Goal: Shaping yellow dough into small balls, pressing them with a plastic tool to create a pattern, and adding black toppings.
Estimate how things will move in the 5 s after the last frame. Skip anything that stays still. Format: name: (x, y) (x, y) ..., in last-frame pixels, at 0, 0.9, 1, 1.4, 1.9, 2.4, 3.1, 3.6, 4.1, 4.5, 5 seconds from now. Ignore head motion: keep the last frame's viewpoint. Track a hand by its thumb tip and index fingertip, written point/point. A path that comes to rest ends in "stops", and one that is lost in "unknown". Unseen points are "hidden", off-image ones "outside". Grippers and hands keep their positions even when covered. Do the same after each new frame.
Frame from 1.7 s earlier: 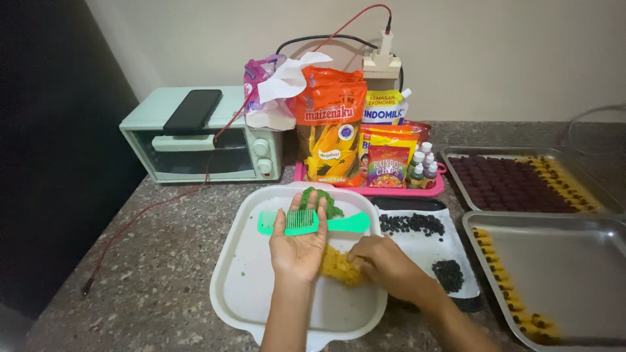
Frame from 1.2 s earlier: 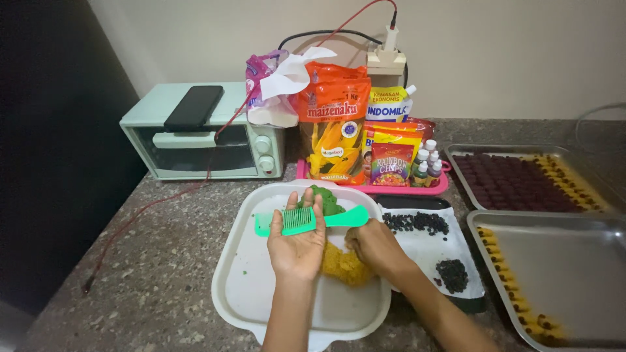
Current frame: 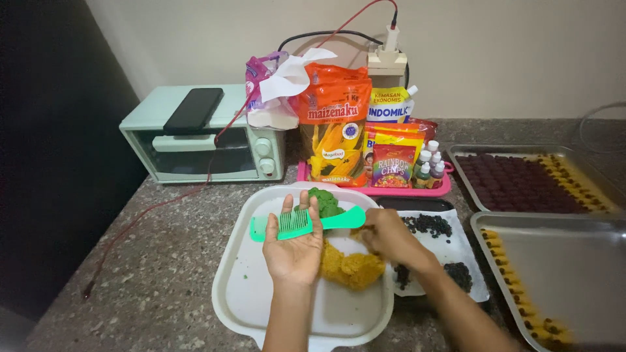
right hand: (363, 236)/(358, 235) (347, 256)/(344, 258) (350, 268)/(346, 267) (352, 258)/(344, 266) (350, 258)/(341, 263) (358, 269)/(355, 270) (352, 247)/(349, 245) (347, 245)/(346, 247) (343, 243)/(338, 242) (348, 245)/(352, 240) (349, 245)/(347, 244)

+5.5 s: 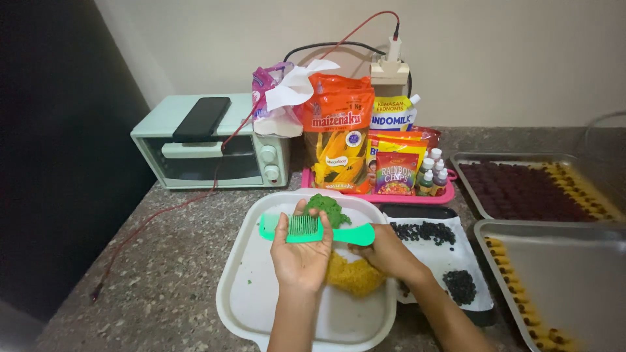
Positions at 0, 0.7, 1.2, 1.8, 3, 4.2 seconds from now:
left hand: (283, 216)/(303, 204) (284, 215)/(300, 213) (285, 215)/(302, 214) (282, 217)/(298, 213) (277, 218)/(295, 211) (293, 215)/(314, 197)
right hand: (354, 247)/(351, 241) (354, 252)/(355, 245) (349, 253)/(353, 249) (354, 249)/(357, 240) (366, 244)/(367, 242) (343, 213)/(328, 201)

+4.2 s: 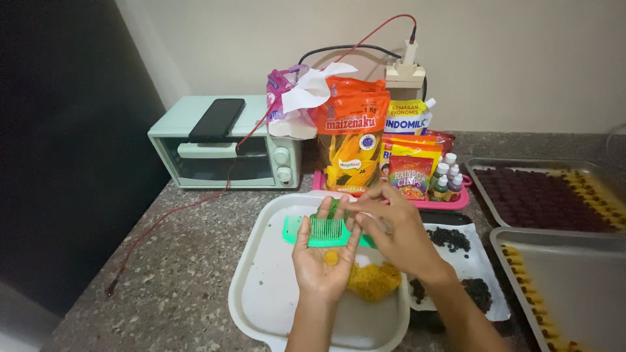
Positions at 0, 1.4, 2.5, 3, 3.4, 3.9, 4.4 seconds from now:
green plastic comb: (333, 234) (335, 234) (344, 248) (360, 252) (359, 246) (349, 249) (357, 249)
left hand: (307, 217)/(329, 199) (323, 217)/(335, 204) (324, 228)/(360, 203) (316, 235)/(348, 205) (311, 229)/(349, 200) (305, 233)/(316, 202) (310, 228)/(339, 192)
right hand: (360, 216)/(345, 204) (342, 208)/(329, 193) (333, 215)/(322, 184) (316, 221)/(314, 178) (373, 230)/(354, 189) (328, 214)/(330, 176) (328, 217)/(336, 178)

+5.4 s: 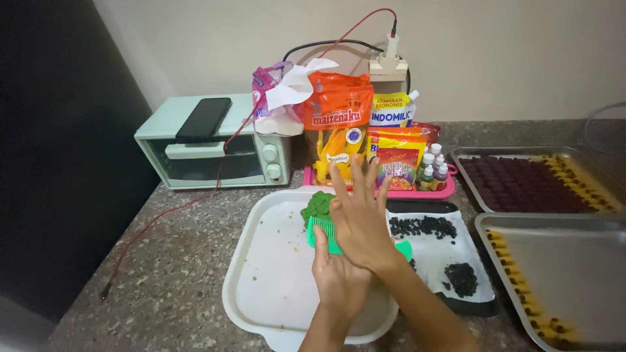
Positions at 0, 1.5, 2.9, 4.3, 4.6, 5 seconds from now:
green plastic comb: (337, 241) (339, 245) (407, 269) (426, 286) (419, 280) (414, 276)
left hand: (316, 225)/(361, 199) (332, 226)/(357, 205) (403, 242)/(418, 225) (410, 250)/(431, 246) (401, 249)/(422, 243) (401, 250)/(424, 241)
right hand: (334, 199)/(332, 165) (337, 219)/(331, 201) (426, 268)/(429, 260) (482, 257)/(471, 248) (472, 275)/(460, 260) (441, 309)/(425, 270)

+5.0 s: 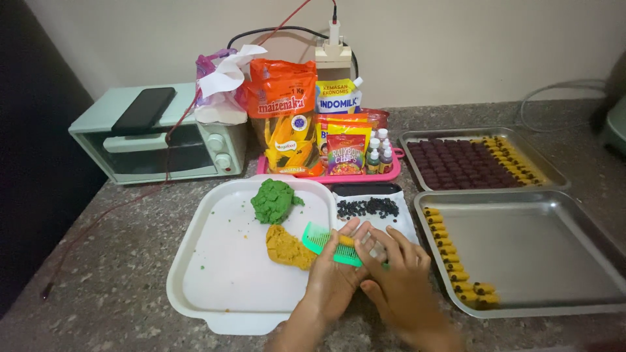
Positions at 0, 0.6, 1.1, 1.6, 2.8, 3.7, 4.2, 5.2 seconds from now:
green plastic comb: (346, 252) (350, 253) (352, 260) (352, 263) (359, 267) (357, 264) (357, 262) (317, 237)
small yellow dough piece: (346, 240) (349, 240) (347, 244) (347, 245) (359, 251) (356, 249) (353, 247) (308, 225)
left hand: (333, 228)/(357, 219) (337, 229)/(359, 219) (339, 230)/(362, 230) (339, 231)/(364, 232) (354, 236)/(378, 241) (352, 234)/(376, 236) (344, 230)/(368, 232) (295, 217)/(317, 208)
right hand: (362, 279)/(353, 245) (386, 266)/(363, 241) (407, 233)/(400, 235) (374, 261)/(382, 262) (359, 240)/(356, 246) (357, 247)/(353, 241) (373, 240)/(366, 230) (390, 253)/(390, 256)

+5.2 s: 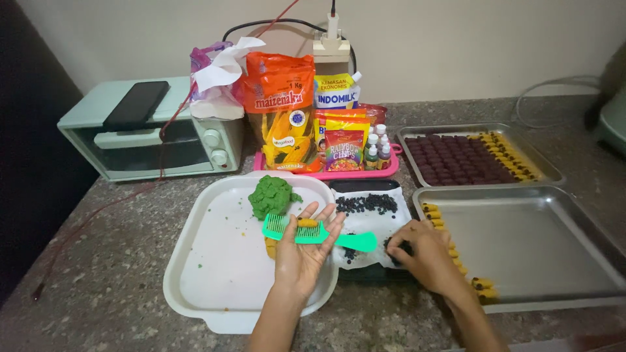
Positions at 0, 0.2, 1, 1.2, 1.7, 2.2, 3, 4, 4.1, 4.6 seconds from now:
green plastic comb: (317, 235) (320, 235) (322, 237) (322, 237) (323, 237) (324, 237) (325, 238) (348, 247) (348, 248) (353, 250)
small yellow dough piece: (307, 223) (311, 223) (313, 224) (313, 224) (314, 225) (315, 223) (316, 225) hidden hidden (361, 239)
left hand: (294, 214)/(317, 205) (298, 215)/(321, 206) (299, 215)/(322, 207) (298, 215)/(322, 208) (299, 215)/(323, 208) (301, 215)/(326, 207) (302, 215)/(327, 209) (345, 229)/(366, 218) stops
right hand: (390, 251)/(389, 253) (394, 248)/(392, 250) (381, 249)/(383, 246) (383, 253)/(383, 246) (384, 256)/(387, 253) (389, 248)/(386, 249) (390, 243)/(386, 244) (355, 239)/(353, 236) (353, 240)/(354, 242) (353, 245)/(353, 229)

